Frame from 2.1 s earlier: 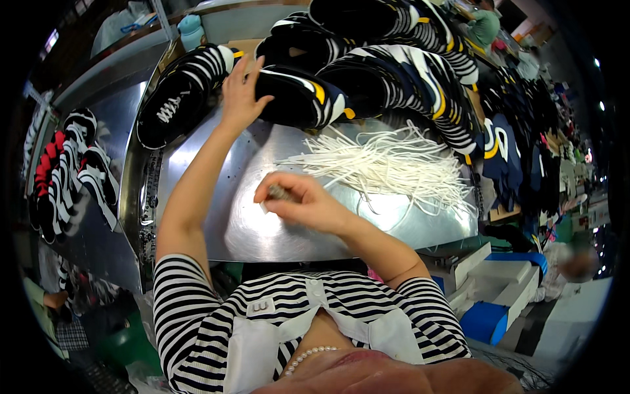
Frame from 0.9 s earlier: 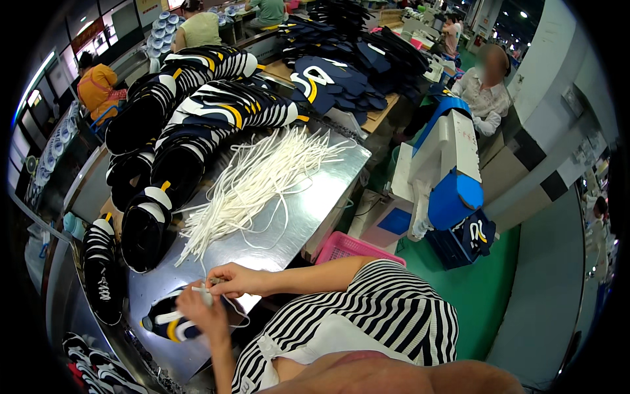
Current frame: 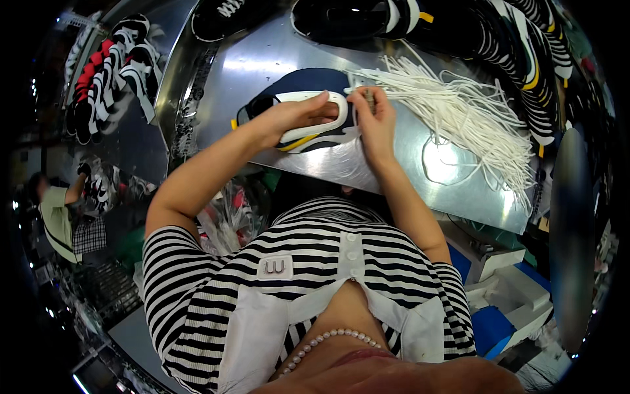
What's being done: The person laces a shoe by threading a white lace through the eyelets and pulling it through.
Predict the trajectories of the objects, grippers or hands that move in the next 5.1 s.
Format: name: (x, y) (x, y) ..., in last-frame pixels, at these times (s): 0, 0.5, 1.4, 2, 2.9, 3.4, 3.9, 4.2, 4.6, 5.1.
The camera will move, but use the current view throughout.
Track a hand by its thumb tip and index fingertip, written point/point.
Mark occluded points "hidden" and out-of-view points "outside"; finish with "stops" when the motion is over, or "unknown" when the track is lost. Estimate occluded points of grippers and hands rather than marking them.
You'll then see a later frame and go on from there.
navy and white shoe upper: (298, 108) (309, 105) (299, 115) (304, 119) (308, 83) (308, 75) (322, 116) (326, 117) (327, 117) (323, 124)
white shoelace: (349, 148) (342, 170) (320, 165) (325, 181) (344, 109) (364, 145) (362, 123) (357, 121) (357, 111) (355, 119)
small lacing awl: (369, 98) (360, 117) (351, 121) (386, 108) (353, 133) (393, 210) (379, 98) (386, 115) (373, 145) (381, 138)
left hand: (328, 92)/(336, 106) (334, 108)/(340, 104) (325, 125)/(327, 114) (318, 116)/(325, 114) (319, 115)/(321, 100) (312, 100)/(310, 82) (350, 127)/(344, 115) (351, 124)/(341, 121) (350, 122)/(339, 118) (338, 138)/(345, 129)
right hand: (353, 95)/(352, 95) (343, 117)/(344, 120) (346, 125)/(350, 120) (354, 120)/(368, 99) (333, 141)/(334, 135) (377, 215)/(379, 207) (355, 95)/(360, 97) (373, 115)/(382, 107) (363, 142)/(366, 139) (353, 141)/(362, 132)

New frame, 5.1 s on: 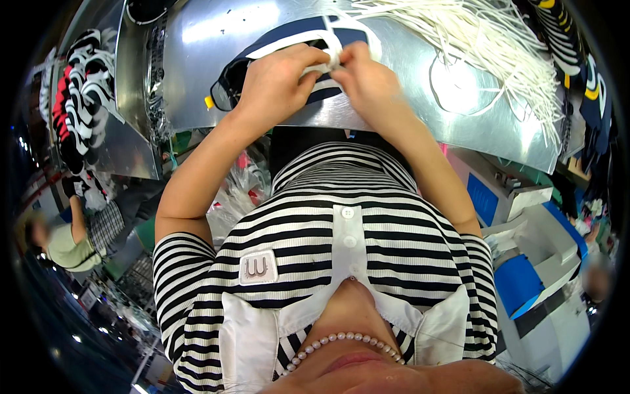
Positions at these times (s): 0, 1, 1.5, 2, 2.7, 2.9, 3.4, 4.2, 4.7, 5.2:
navy and white shoe upper: (295, 61) (291, 55) (296, 63) (318, 61) (312, 43) (307, 41) (308, 39) (300, 44) (300, 52) (298, 56)
white shoelace: (334, 47) (325, 115) (326, 114) (210, 68) (323, 38) (336, 35) (336, 53) (341, 74) (332, 90) (337, 84)
small lacing awl: (371, 65) (389, 46) (385, 55) (418, 60) (368, 45) (368, 39) (427, 42) (359, 44) (343, 60) (341, 64)
left hand: (316, 74)/(322, 61) (320, 75)/(323, 74) (301, 61)/(302, 59) (113, 97)/(111, 100) (290, 36)/(285, 36) (289, 37)/(285, 36) (322, 22)/(316, 16) (323, 38)/(327, 55) (321, 55)/(317, 57) (320, 64)/(320, 62)
right hand: (338, 74)/(347, 61) (353, 52)/(376, 41) (354, 58)/(369, 49) (393, 60)/(404, 55) (342, 43)/(364, 35) (345, 45)/(356, 32) (400, 30)/(391, 26) (331, 52)/(345, 26) (328, 67)/(338, 44) (341, 66)/(345, 54)

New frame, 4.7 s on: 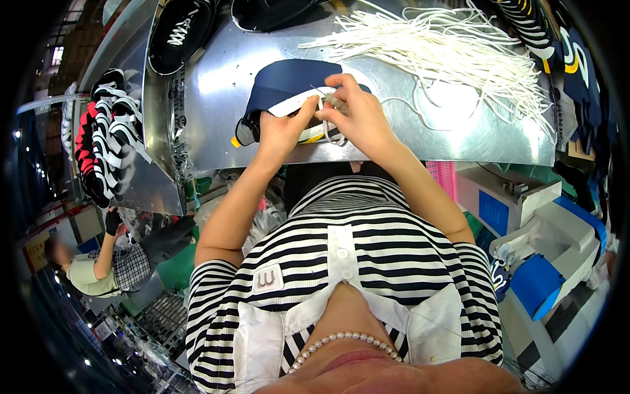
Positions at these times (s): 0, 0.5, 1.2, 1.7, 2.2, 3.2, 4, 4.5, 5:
navy and white shoe upper: (298, 98) (297, 102) (302, 96) (309, 107) (310, 107) (309, 109) (307, 113) (316, 130) (321, 134)
white shoelace: (328, 128) (332, 123) (334, 102) (308, 105) (330, 111) (344, 114) (330, 135) (345, 132) (349, 139)
small lacing awl: (334, 101) (333, 105) (337, 78) (339, 61) (345, 123) (382, 129) (339, 128) (347, 102) (357, 97)
left hand: (315, 99)/(313, 101) (315, 107)/(316, 105) (321, 94)/(317, 86) (267, 124)/(262, 120) (324, 123)/(312, 114) (325, 132)/(315, 124) (327, 146)/(318, 142) (322, 122)/(307, 93) (324, 119)/(316, 104)
right hand: (322, 109)/(329, 88) (333, 107)/(336, 96) (330, 74)/(328, 67) (333, 64)/(338, 61) (342, 128)/(346, 117) (370, 134)/(376, 128) (340, 133)/(334, 122) (333, 110)/(331, 102) (343, 106)/(338, 96)

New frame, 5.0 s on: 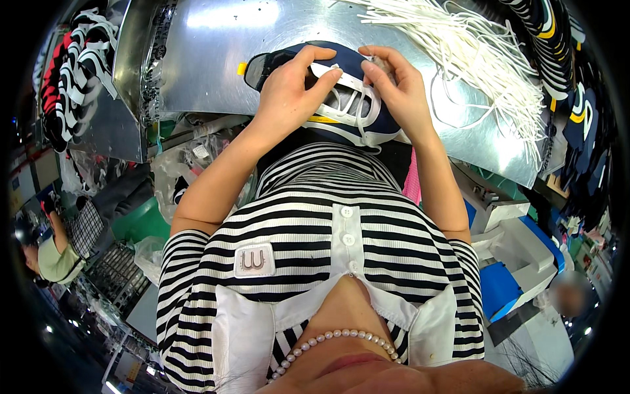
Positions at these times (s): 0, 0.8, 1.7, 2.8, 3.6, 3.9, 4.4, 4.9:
navy and white shoe upper: (327, 93) (329, 84) (323, 81) (337, 72) (345, 48) (330, 29) (340, 10) (332, 51)
white shoelace: (358, 106) (360, 94) (357, 97) (366, 84) (374, 61) (355, 47) (337, 54) (365, 56)
small lacing awl: (380, 65) (380, 54) (376, 77) (412, 70) (395, 98) (376, 148) (351, 126) (397, 63)
left hand: (336, 77)/(329, 59) (332, 61)/(329, 50) (336, 76)/(328, 47) (332, 62)/(329, 35) (357, 72)/(361, 55) (344, 51)/(340, 36) (318, 39)/(325, 26) (341, 64)/(343, 52)
right hand: (364, 70)/(359, 58) (354, 62)/(355, 55) (356, 81)/(365, 69) (393, 70)/(401, 63) (370, 100)/(379, 96) (358, 147)/(362, 139) (336, 131)/(334, 122) (373, 58)/(376, 51)

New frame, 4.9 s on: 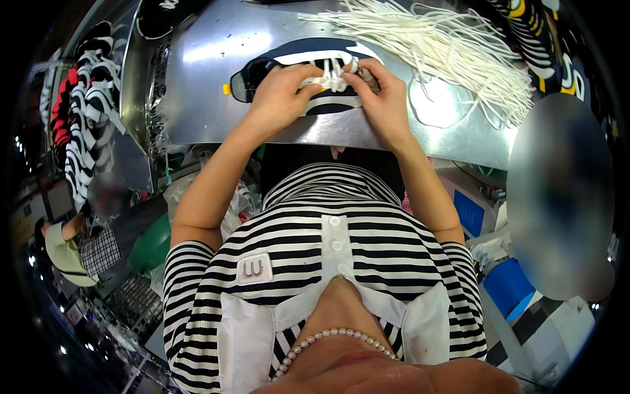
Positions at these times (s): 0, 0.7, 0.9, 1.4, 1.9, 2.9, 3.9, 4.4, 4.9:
navy and white shoe upper: (309, 77) (307, 76) (305, 77) (302, 87) (300, 94) (301, 100) (298, 100) (301, 97) (300, 95)
white shoelace: (337, 77) (335, 72) (334, 72) (330, 84) (325, 113) (314, 101) (316, 93) (321, 95) (323, 96)
small lacing awl: (367, 77) (363, 97) (354, 102) (339, 100) (341, 96) (349, 83) (339, 69) (344, 67) (363, 78)
left hand: (318, 88)/(319, 76) (330, 91)/(317, 81) (328, 92)/(316, 83) (326, 106)/(318, 97) (320, 116)/(317, 110) (301, 81)/(288, 61) (301, 75)/(306, 69) (321, 99)/(303, 69) (289, 76)/(308, 64)
right hand: (344, 77)/(347, 69) (346, 98)/(355, 88) (347, 103)/(354, 98) (330, 99)/(345, 94) (330, 101)/(329, 88) (347, 107)/(332, 101) (321, 78)/(318, 70) (327, 73)/(323, 67) (354, 91)/(341, 88)

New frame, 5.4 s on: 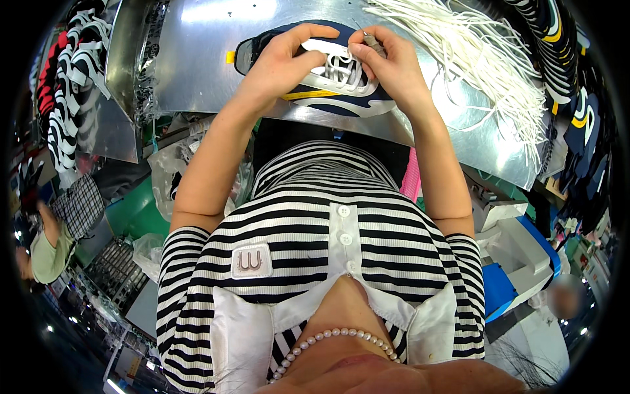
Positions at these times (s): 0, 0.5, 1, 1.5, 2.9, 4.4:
white shoelace: (342, 69) (351, 75) (343, 77) (336, 74) (352, 57) (344, 69)
small lacing awl: (373, 42) (377, 55) hidden hidden (364, 77) (415, 76)
left hand: (334, 54)/(335, 40) (341, 64)/(331, 44) (334, 60)/(335, 42) (320, 54)/(328, 38) (348, 68)/(349, 38) (328, 82)/(324, 47)
right hand: (349, 45)/(349, 45) (364, 57)/(368, 50) (359, 59)/(363, 44) (367, 64)/(363, 48) (360, 76)/(353, 64) (396, 64)/(396, 59)

